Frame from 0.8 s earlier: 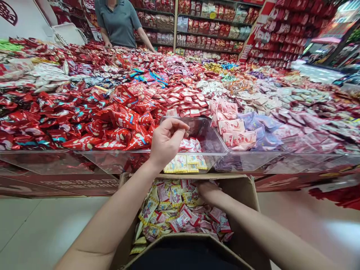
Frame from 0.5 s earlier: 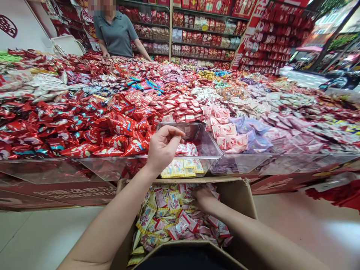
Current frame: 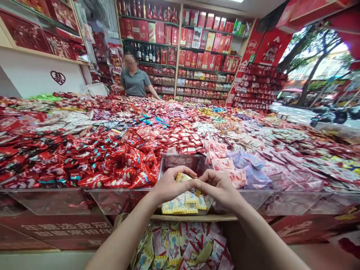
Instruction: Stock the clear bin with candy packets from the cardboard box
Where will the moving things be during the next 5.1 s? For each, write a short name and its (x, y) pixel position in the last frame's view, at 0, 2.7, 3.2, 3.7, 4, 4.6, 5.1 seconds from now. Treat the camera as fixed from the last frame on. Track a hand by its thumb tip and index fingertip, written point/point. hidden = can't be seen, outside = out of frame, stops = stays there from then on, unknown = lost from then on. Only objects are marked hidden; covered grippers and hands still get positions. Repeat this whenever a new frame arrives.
left hand: (196, 181)/(196, 179) (179, 169)/(181, 170) (180, 170)/(183, 172) (181, 170)/(184, 173) (185, 172)/(187, 174) (183, 171)/(186, 174) (196, 180)/(194, 171)
right hand: (195, 182)/(201, 186) (175, 187)/(183, 186) unknown

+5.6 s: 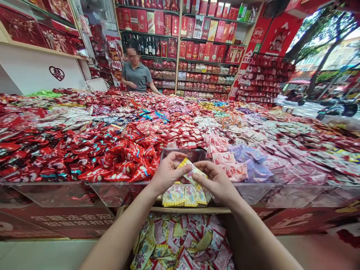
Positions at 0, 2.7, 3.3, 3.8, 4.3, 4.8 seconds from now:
pink and red candy packet: hidden hidden hidden (185, 240) (193, 173) (197, 173)
left hand: (192, 167)/(186, 158) (186, 164)/(185, 163) (184, 164)/(182, 164) (186, 164)/(184, 164) (187, 165)/(190, 161) (190, 167)/(184, 159)
right hand: (194, 177)/(194, 169) (184, 175)/(184, 175) (184, 265)/(176, 249) (188, 254)/(186, 245) (195, 168)/(198, 166) (199, 184)/(197, 182)

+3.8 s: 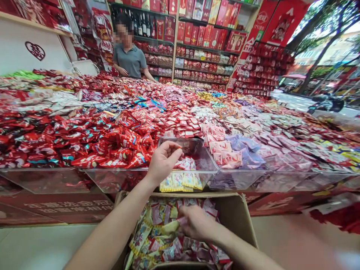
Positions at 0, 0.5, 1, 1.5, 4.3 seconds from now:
yellow candy packet: hidden (181, 153) (178, 149) (169, 145) (168, 149)
pink and red candy packet: (181, 221) (191, 160) (194, 160) (187, 154) hidden
left hand: (183, 151)/(181, 151) (185, 152)/(187, 148) (188, 153)/(182, 146) (177, 146)/(172, 139) (172, 149)/(168, 142)
right hand: (184, 233)/(182, 225) (193, 154)/(195, 153) (196, 170)/(194, 168) (193, 162)/(191, 161) unknown

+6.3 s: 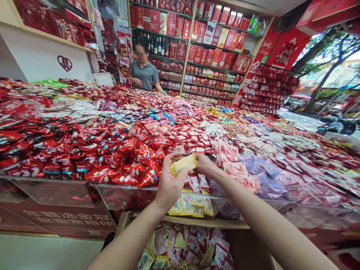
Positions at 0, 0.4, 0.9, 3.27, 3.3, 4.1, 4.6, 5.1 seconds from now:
yellow candy packet: (184, 164) (193, 162) (200, 168) hidden hidden hidden hidden hidden
left hand: (187, 166)/(181, 156) (191, 166)/(185, 154) (195, 168)/(187, 156) (191, 169)/(191, 165) (192, 169)/(192, 166) (192, 170)/(193, 168) (196, 170)/(196, 169) outside/(189, 267)
right hand: (187, 158)/(186, 164) (202, 169)/(202, 162) (206, 170)/(203, 171) (190, 186)/(192, 183) (190, 186)/(192, 183) (190, 197)/(192, 193) (223, 257)/(225, 262) (217, 259)/(211, 258)

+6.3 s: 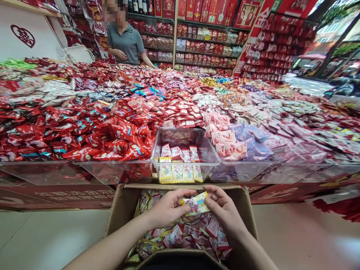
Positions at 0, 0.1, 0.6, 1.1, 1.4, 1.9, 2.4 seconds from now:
yellow candy packet: (196, 204) (196, 205) (210, 180) (177, 161) (176, 166) hidden hidden
left hand: (197, 209)/(197, 193) (194, 205)/(193, 190) (192, 213)/(196, 207) (183, 221)/(184, 216) (181, 222)/(183, 218) unknown
right hand: (206, 198)/(205, 191) (204, 204)/(204, 203) (211, 179)/(212, 174) (181, 163)/(178, 157) (184, 169)/(178, 162) (181, 159)/(177, 156) (193, 223)/(192, 225)

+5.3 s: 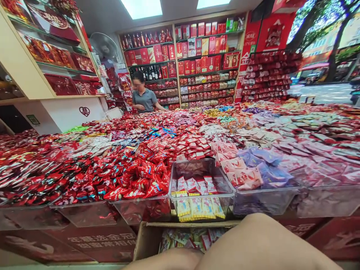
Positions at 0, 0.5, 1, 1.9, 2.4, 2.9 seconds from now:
pink and red candy packet: hidden (208, 231) (200, 182) hidden hidden hidden

